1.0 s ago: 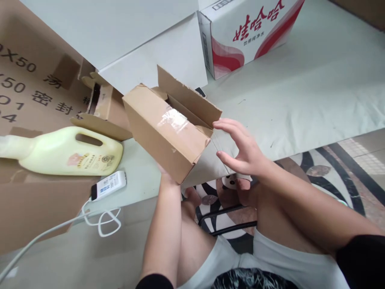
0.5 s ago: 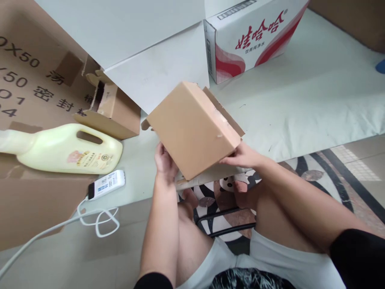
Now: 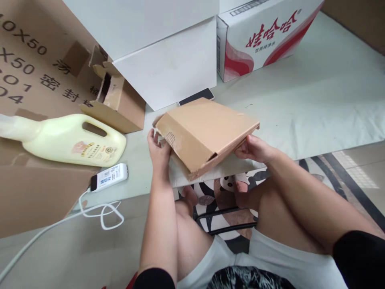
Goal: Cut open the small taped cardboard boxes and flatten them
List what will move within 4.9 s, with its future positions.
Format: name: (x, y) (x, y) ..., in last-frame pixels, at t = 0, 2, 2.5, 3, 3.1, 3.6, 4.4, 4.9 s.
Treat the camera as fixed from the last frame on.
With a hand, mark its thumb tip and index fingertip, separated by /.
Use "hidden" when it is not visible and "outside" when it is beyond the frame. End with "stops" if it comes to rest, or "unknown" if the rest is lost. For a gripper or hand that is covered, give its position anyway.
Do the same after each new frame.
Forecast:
small brown cardboard box: (206, 135) (202, 111) (210, 126) (208, 133) (206, 133) (205, 122) (202, 138) (206, 123)
left hand: (175, 139)/(162, 130) (177, 137)/(172, 137) (165, 133)/(167, 126) unknown
right hand: (244, 138)/(235, 146) (231, 129)/(236, 109) (232, 127)/(235, 120) (229, 128)/(232, 116) (229, 128)/(232, 115) (232, 125)/(232, 118) (240, 133)/(237, 133) (241, 133)/(236, 127)

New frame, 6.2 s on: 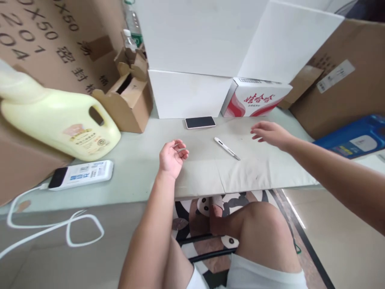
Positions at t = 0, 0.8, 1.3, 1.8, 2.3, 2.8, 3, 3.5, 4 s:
small taped cardboard box with tabbed flaps: (128, 103) (142, 107) (187, 153) (189, 161) (182, 167) (189, 162) (193, 154) (193, 152) (195, 155)
left hand: (174, 142)/(179, 143) (140, 147)/(142, 152) (152, 143)/(158, 133) (176, 135)/(177, 136) (161, 144)/(145, 142) (159, 144)/(151, 145) (161, 144)/(156, 144) (160, 137)/(158, 133) (174, 138)/(178, 132)
right hand: (251, 131)/(251, 131) (146, 114)/(141, 112) (221, 170)/(223, 184) (232, 174)/(239, 186) (225, 195)/(219, 188) (229, 187)/(215, 169) (234, 173)/(227, 145) (223, 157)/(230, 137) (226, 163)/(218, 152)

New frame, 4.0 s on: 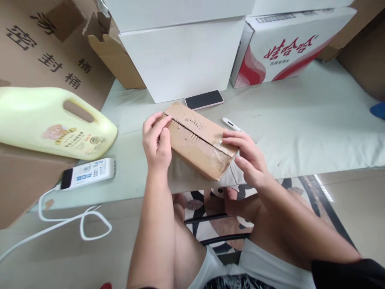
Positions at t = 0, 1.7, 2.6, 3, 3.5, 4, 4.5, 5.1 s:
small taped cardboard box with tabbed flaps: (199, 143) (219, 124) (210, 132) stops
white utility knife: (233, 125) (233, 125) (233, 125) (232, 128) (233, 128) (233, 125) (233, 121) (260, 115)
left hand: (165, 128)/(170, 119) (187, 133)/(193, 150) (183, 138)/(188, 126) (185, 137)/(188, 125) stops
right hand: (235, 158)/(223, 142) (249, 136)/(240, 125) (238, 139)/(236, 129) (232, 145)/(230, 137) (233, 141)/(230, 132) (231, 145)/(225, 143) (235, 139)/(234, 129) (241, 133)/(241, 129)

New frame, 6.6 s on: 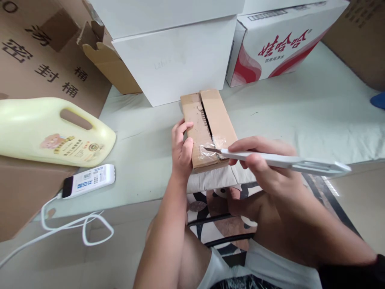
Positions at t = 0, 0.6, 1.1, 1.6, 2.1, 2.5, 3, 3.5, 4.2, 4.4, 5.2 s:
white utility knife: (283, 161) (260, 155) (266, 154) (264, 157) (267, 156) (265, 157) (266, 158) (265, 162) (265, 164) (265, 165) (263, 168)
right hand: (241, 155)/(228, 157) (220, 158)/(224, 153) (223, 151)/(221, 153) (218, 155)/(220, 153) (225, 149)/(221, 154) (221, 149)/(218, 155) (222, 150)/(220, 157) (220, 155)/(218, 158) stops

